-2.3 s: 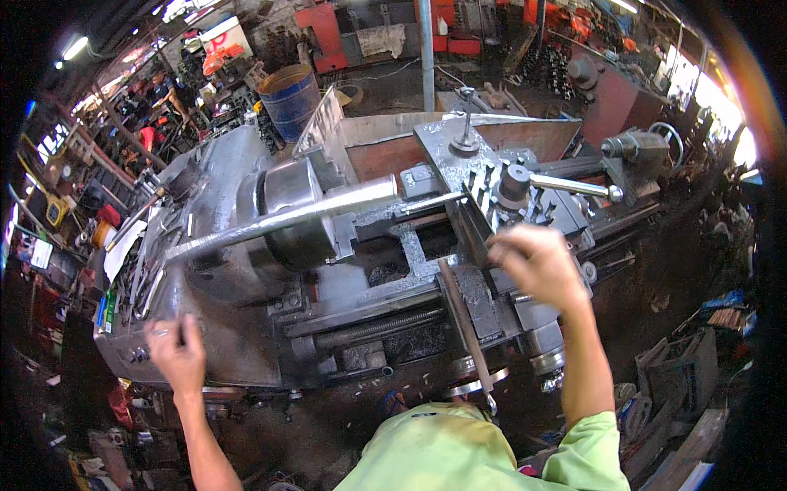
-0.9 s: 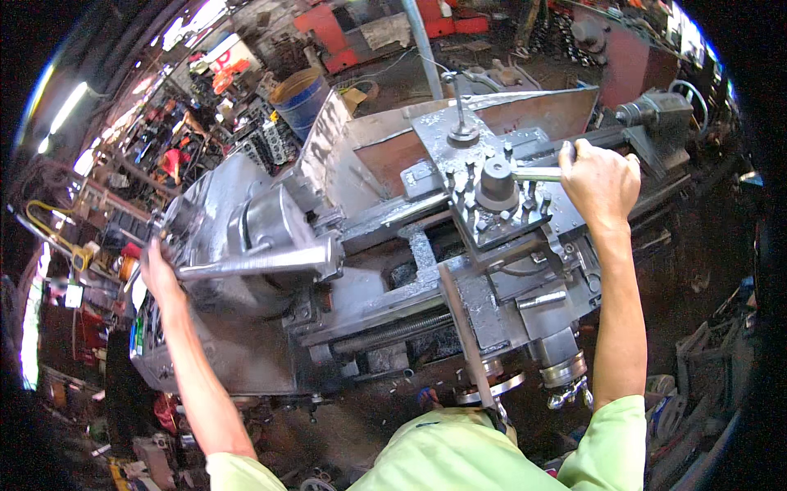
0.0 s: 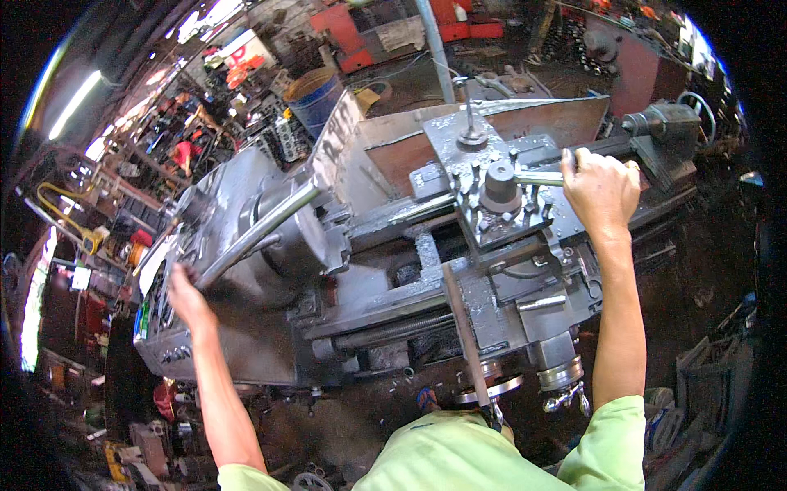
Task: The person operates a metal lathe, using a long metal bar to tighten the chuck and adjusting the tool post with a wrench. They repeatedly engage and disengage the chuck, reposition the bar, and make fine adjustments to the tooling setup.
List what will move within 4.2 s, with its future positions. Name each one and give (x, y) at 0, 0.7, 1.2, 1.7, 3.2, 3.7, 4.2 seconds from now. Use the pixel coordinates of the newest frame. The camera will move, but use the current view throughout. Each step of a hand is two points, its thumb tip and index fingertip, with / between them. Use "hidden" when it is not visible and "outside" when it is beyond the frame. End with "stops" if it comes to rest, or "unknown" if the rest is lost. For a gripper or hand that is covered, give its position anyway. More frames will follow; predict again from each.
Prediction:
long T-handle steel chuck key: (255, 236) (255, 240) (238, 267) (252, 231) (260, 249) (246, 263) (250, 234)
left hand: (173, 265)/(187, 265) (220, 348)/(217, 341) (219, 129)/(220, 124) (202, 335)/(196, 329) (159, 226)/(168, 225) (258, 119)/(235, 96) (263, 314)/(255, 302)
right hand: (567, 151)/(584, 167) (567, 152)/(584, 165) (571, 150)/(584, 164) (569, 150)/(583, 165) (573, 149)/(586, 165) (568, 151)/(583, 165) (515, 127)/(534, 126)

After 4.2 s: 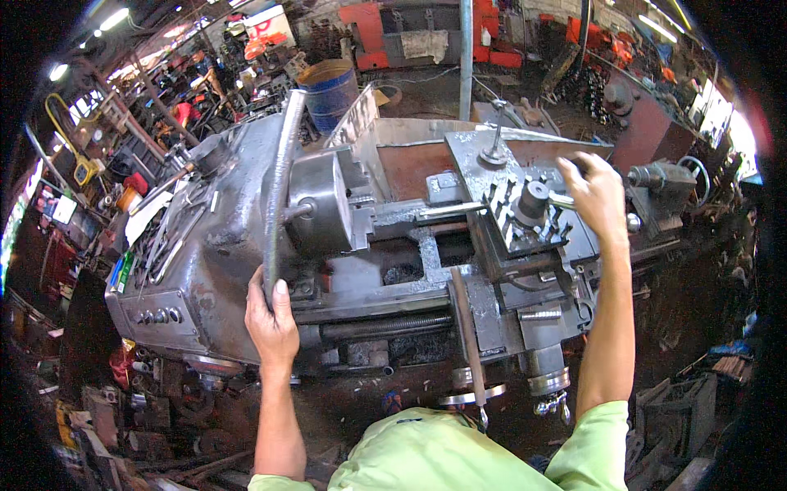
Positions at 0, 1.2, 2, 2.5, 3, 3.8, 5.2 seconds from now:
long T-handle steel chuck key: (278, 196) (336, 119) (401, 96) (273, 233) (271, 145) (229, 163) (217, 152)
left hand: (275, 285)/(265, 270) (355, 111)/(334, 80) (403, 135)/(404, 113) (383, 175)/(354, 164) (356, 188)/(338, 184) (206, 99)/(212, 105) (258, 73)/(264, 68)
right hand: (560, 157)/(571, 160) (296, 307)/(301, 296) (286, 337)/(291, 329) (537, 219)/(545, 222) (576, 183)/(577, 201) stops

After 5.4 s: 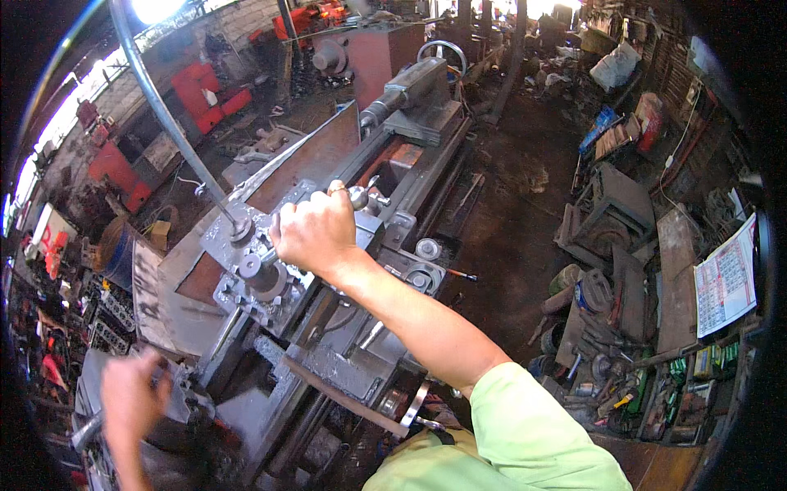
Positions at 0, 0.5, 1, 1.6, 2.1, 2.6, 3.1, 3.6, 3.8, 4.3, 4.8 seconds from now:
long T-handle steel chuck key: (90, 430) (92, 415) (84, 420) (95, 418) (101, 429) (108, 440) (161, 444) (174, 481) (150, 470) (124, 417) (112, 412)
left hand: (159, 381)/(153, 369) outside/(98, 483) (51, 336)/(50, 320) outside unknown
right hand: (280, 223)/(296, 227) (275, 222)/(297, 224) (278, 224)/(295, 228) (277, 222)/(296, 227) (280, 224)/(296, 227) (278, 222)/(298, 223) (285, 211)/(307, 216) stops

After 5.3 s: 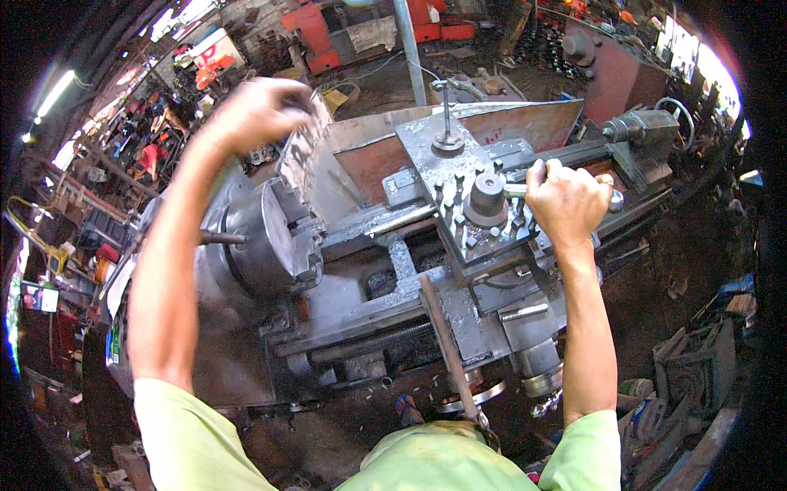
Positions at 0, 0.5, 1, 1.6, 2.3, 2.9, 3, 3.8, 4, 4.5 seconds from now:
long T-handle steel chuck key: (207, 236) (197, 224) (181, 241) (197, 229) (183, 237) (193, 225) (187, 222) (174, 240) (169, 260) (180, 219)
left hand: (299, 125)/(300, 118) (138, 324)/(138, 317) (182, 111)/(189, 118) (160, 354)/(158, 350) (224, 101)/(228, 104) (144, 338)/(140, 329) (136, 323)/(131, 310) (222, 98)/(221, 103) (331, 188)/(331, 172) (156, 303)/(146, 284)
right hand: (543, 161)/(552, 179) (537, 162)/(550, 179) (541, 164)/(551, 180) (537, 162)/(551, 180) (544, 164)/(553, 178) (538, 161)/(550, 177) (534, 160)/(548, 174) (542, 162)/(556, 175) (538, 160)/(554, 171) (529, 164)/(543, 166)

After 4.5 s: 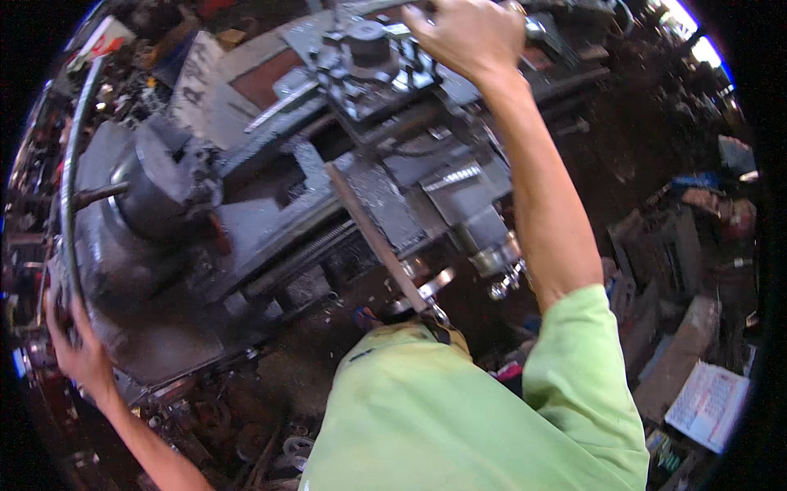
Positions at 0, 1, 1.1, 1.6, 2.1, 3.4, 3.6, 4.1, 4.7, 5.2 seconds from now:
long T-handle steel chuck key: (69, 196) (89, 184) (91, 180) (88, 180) (92, 169) (73, 198) (85, 205) (95, 184) (73, 205) (97, 174)
rusty brown metal rod: (374, 236) (354, 205) (321, 145) (266, 78) (245, 122) (238, 128) (237, 129) stops
left hand: (70, 294)/(58, 280) (106, 168)/(91, 175) (107, 164)/(92, 170) (104, 159)/(90, 168) (106, 157)/(93, 160) (156, 60)/(140, 70) (179, 222)/(162, 239) (42, 274)/(51, 266) (173, 286)/(170, 269) (43, 269)/(47, 259)
right hand: (415, 6)/(435, 11) (419, 261)/(423, 234) (430, 174)/(417, 150) (313, 35)/(307, 39) (257, 122)/(252, 115) (249, 128)/(245, 118) (244, 135)/(241, 118) (245, 133)/(241, 119) (248, 128)/(245, 119) (247, 125)/(243, 120)

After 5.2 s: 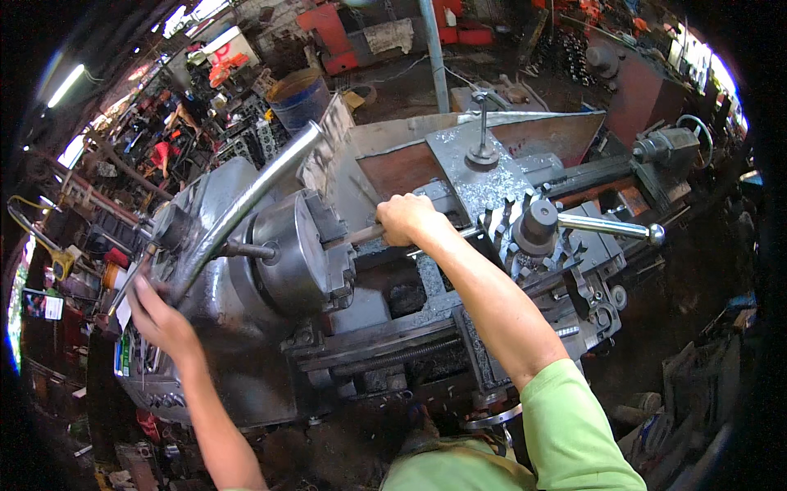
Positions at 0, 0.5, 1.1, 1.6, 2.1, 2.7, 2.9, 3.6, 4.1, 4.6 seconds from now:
long T-handle steel chuck key: (231, 217) (223, 262) (234, 218) (232, 243) (240, 277) (261, 246) (261, 242) (236, 257) (243, 241) (255, 249)
rusty brown metal rod: (374, 231) (374, 231) (378, 229) (383, 228) (374, 227) (390, 226) (388, 225) (379, 223) (365, 252) hidden
left hand: (141, 277)/(145, 266) (352, 339)/(343, 334) (151, 296)/(154, 283) (400, 172)/(388, 148) (255, 387)/(205, 366) (171, 278)/(167, 269) (172, 237)/(179, 237) (290, 248)/(287, 217) (178, 233)/(187, 234) (191, 200)/(197, 205)
right hand: (395, 235)/(389, 225) (395, 237)/(390, 223) (389, 244)/(385, 228) (391, 246)/(395, 223) (390, 240)/(388, 223) (394, 234)/(384, 216) (393, 233)/(383, 216) (390, 231)/(388, 203) (270, 260)/(276, 241) (274, 306)/(270, 267)

